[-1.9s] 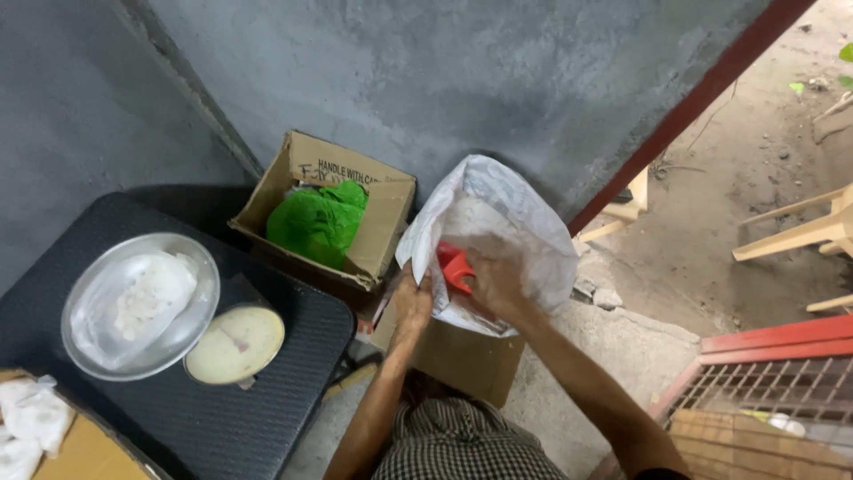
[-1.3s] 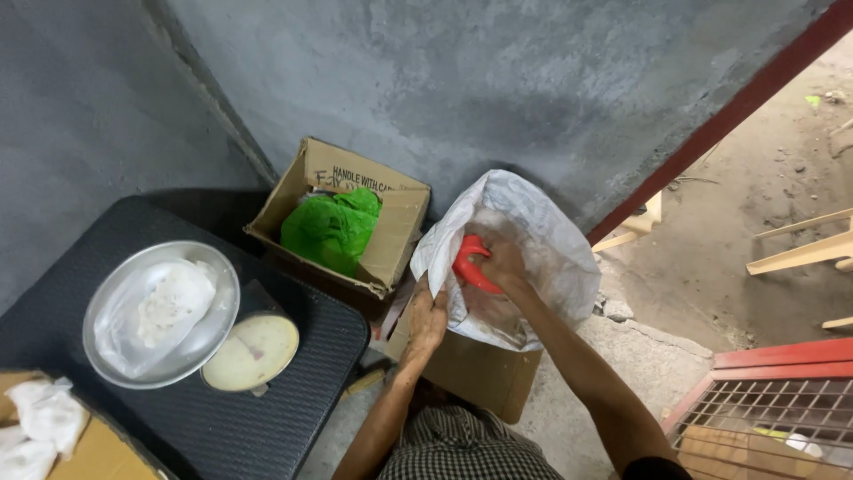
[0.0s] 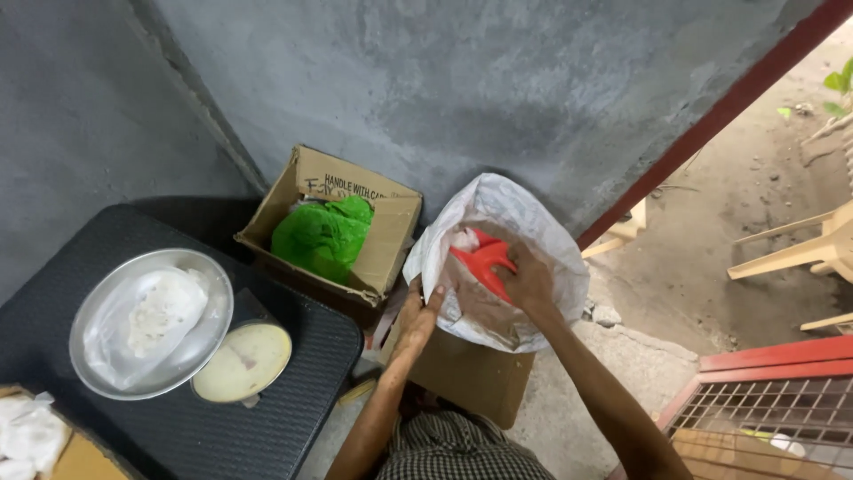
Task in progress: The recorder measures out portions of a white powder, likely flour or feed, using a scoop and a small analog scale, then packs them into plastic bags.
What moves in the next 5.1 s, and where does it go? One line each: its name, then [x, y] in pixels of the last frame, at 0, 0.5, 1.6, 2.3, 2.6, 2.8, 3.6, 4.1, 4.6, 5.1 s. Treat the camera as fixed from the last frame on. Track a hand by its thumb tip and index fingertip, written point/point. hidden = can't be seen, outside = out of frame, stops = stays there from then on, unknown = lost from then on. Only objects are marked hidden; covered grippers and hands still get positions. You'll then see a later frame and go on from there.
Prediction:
red plastic scoop: [485, 260] [512, 261] [507, 257] [316, 285] [224, 322] [175, 329] [95, 334] [115, 330] [156, 309] [423, 280]
clear plastic bag of powder: [149, 316] [149, 316] [149, 316] [149, 316] [149, 316] [149, 313] [158, 307] [167, 309] [150, 305] [145, 315]
large white sack of powder: [497, 260] [490, 250] [472, 252] [440, 297] stops
left hand: [440, 286]/[423, 271] [437, 280]/[444, 281] [465, 280]/[455, 262] [281, 338]/[260, 317] [154, 373]/[111, 365] [115, 350]/[41, 346] [71, 327]/[92, 320] [78, 328]/[103, 320] [83, 335]/[47, 323] [259, 309]/[238, 290]
right hand: [494, 267]/[510, 246] [521, 284]/[543, 276] [518, 281]/[541, 274] [346, 301]/[361, 286] [256, 329]/[268, 301] [198, 334]/[204, 300] [125, 342]/[115, 317] [141, 333]/[135, 311] [191, 317]/[197, 289] [447, 295]/[464, 280]

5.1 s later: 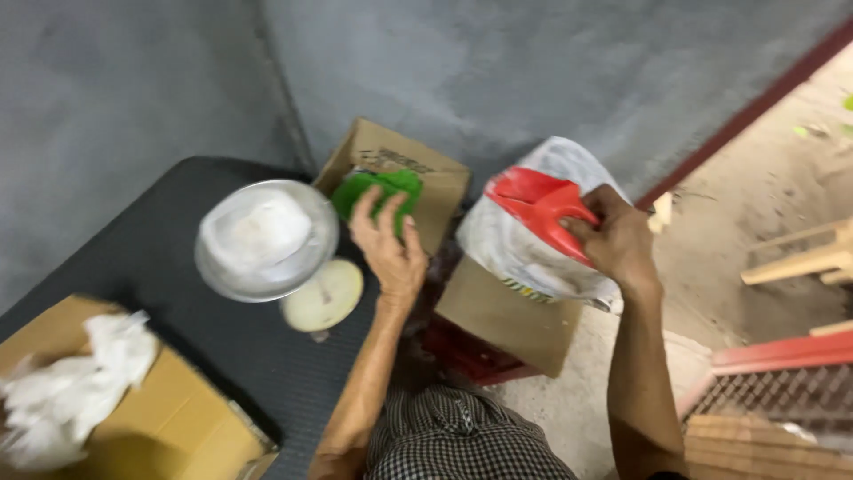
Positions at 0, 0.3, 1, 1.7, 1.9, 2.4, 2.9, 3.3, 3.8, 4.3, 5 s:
red plastic scoop: [540, 208] [616, 249] [575, 237] [540, 233] [537, 225] [553, 228] [553, 209] [575, 216] [602, 224] [591, 223] [406, 245]
large white sack of powder: [544, 229] [582, 217] [591, 217] [586, 221] [585, 222] [580, 224] [579, 215] [575, 219] [583, 205] [567, 206] [552, 224]
left hand: [404, 215]/[392, 193] [525, 240]/[516, 214] [533, 257]/[511, 230] [525, 250]/[511, 226] [526, 250]/[511, 223] [524, 247]/[509, 219] [535, 218]/[527, 208] [521, 223]/[509, 211] [553, 237]/[550, 225] [519, 258]/[520, 237] [316, 285]/[305, 267]
right hand: [565, 220]/[580, 208] [633, 254]/[649, 244] [582, 244]/[589, 223] [546, 242]/[553, 215] [536, 227]/[543, 206] [562, 235]/[571, 223] [560, 218]/[576, 206] [588, 229]/[603, 218] [617, 236]/[633, 229] [610, 233]/[624, 226] [436, 252]/[445, 236]

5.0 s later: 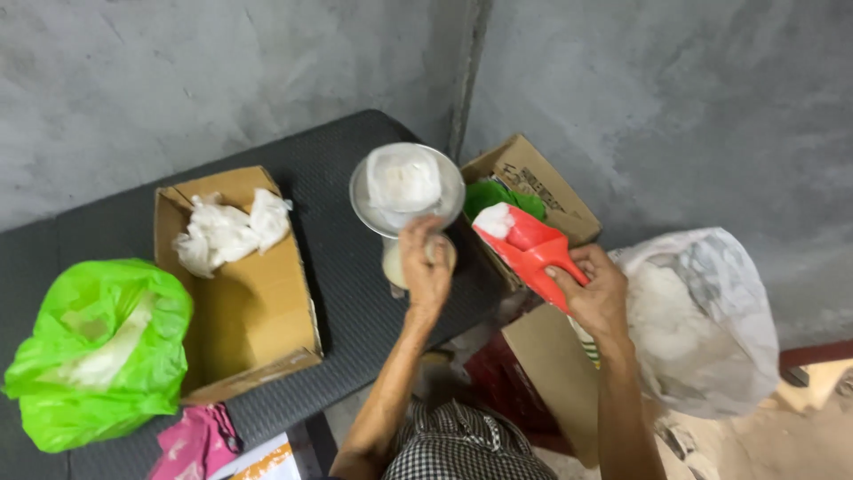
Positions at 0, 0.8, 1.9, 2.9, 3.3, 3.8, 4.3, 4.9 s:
red plastic scoop: [529, 249] [394, 172] [401, 169] [727, 335] [706, 353] [688, 334] [656, 327] [682, 339]
left hand: [442, 238]/[443, 220] [372, 166]/[374, 163] [361, 168]/[364, 160] [610, 283]/[610, 277] [655, 331]/[678, 297] [637, 324]/[625, 278] [631, 326]/[625, 280] [630, 326]/[622, 285]
right hand: [552, 269]/[567, 260] [406, 185]/[411, 170] [417, 184]/[424, 168] [740, 359]/[775, 360] [721, 370]/[739, 355] [703, 345]/[704, 331] [666, 336]/[680, 324] [696, 361]/[713, 352]

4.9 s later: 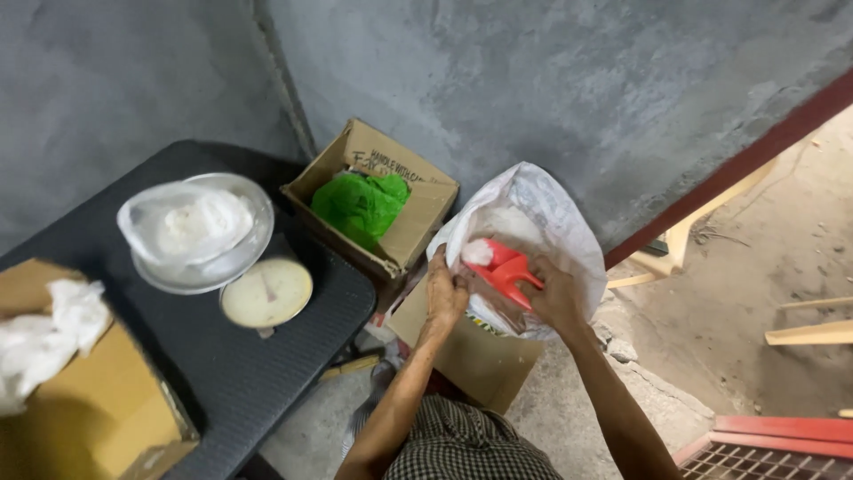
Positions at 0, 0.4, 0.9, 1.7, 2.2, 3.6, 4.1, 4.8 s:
red plastic scoop: [503, 269] [505, 266] [530, 258] [444, 249] [261, 232] [158, 207] [222, 204] [520, 262]
clear plastic bag of powder: [187, 224] [187, 224] [187, 224] [187, 224] [187, 224] [209, 221] [209, 213] [200, 227]
left hand: [459, 275]/[440, 241] [460, 268]/[438, 238] [477, 279]/[476, 271] [389, 280]/[382, 260] [125, 261]/[85, 251] [142, 224]/[147, 213] [137, 229]/[109, 213] [396, 238]/[404, 242]
right hand: [518, 284]/[529, 271] [522, 278]/[532, 267] [548, 274]/[567, 263] [467, 263]/[479, 254] [273, 244]/[283, 222] [162, 221]/[164, 205] [231, 223]/[245, 207] [531, 275]/[551, 272]

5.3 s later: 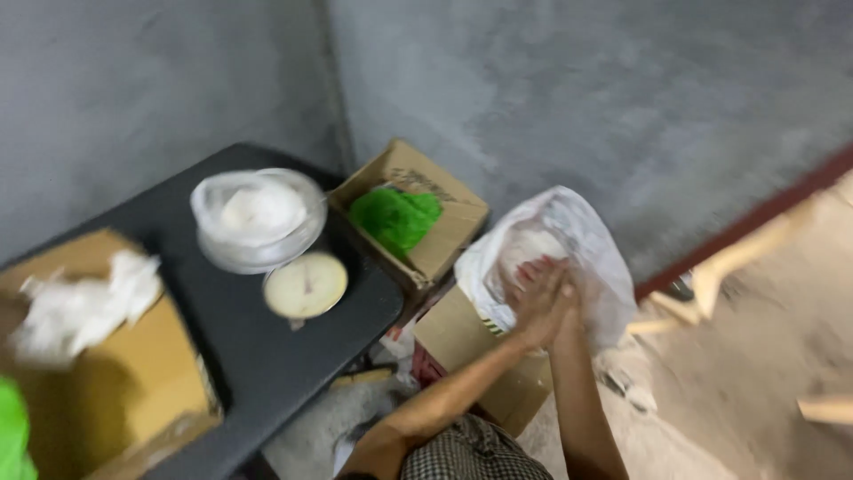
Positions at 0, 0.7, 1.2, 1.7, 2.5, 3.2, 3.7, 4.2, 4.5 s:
clear plastic bag of powder: [251, 209] [251, 209] [251, 209] [251, 209] [271, 210] [260, 197] [261, 188] [252, 184] [240, 173]
left hand: [557, 274]/[559, 262] [541, 266]/[551, 264] [504, 286]/[501, 259] [285, 253]/[278, 239] [218, 211]/[198, 203] [173, 167]/[181, 168] [168, 149]/[177, 152] [146, 128]/[149, 128] [114, 111]/[117, 107]
right hand: [571, 266]/[546, 258] [548, 270]/[538, 260] [526, 249]/[526, 238] [340, 235]/[339, 225] [276, 205]/[286, 188] [258, 166]/[259, 161] [265, 152]/[266, 146] [245, 116]/[245, 108] [238, 62]/[234, 54]

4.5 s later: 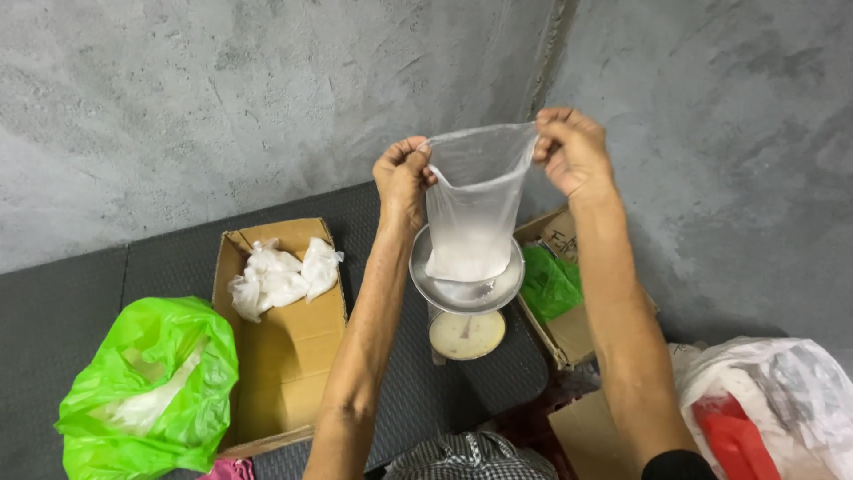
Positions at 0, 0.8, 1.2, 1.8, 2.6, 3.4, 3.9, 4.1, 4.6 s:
clear plastic bag of powder: [475, 213] [494, 227] [492, 236] [488, 240] [478, 244] [472, 272] stops
left hand: [425, 146]/[426, 142] [493, 177]/[494, 167] [494, 183]/[497, 173] [489, 283]/[465, 241] [487, 266]/[485, 253] [471, 256]/[470, 244] [472, 259]/[468, 248] stops
right hand: [539, 126]/[541, 119] [463, 268]/[472, 221] [457, 265]/[467, 218] [456, 247]/[455, 239] [481, 194]/[477, 192] [543, 302]/[540, 292] [555, 280]/[564, 269] [578, 285]/[583, 287] [543, 280]/[547, 279]

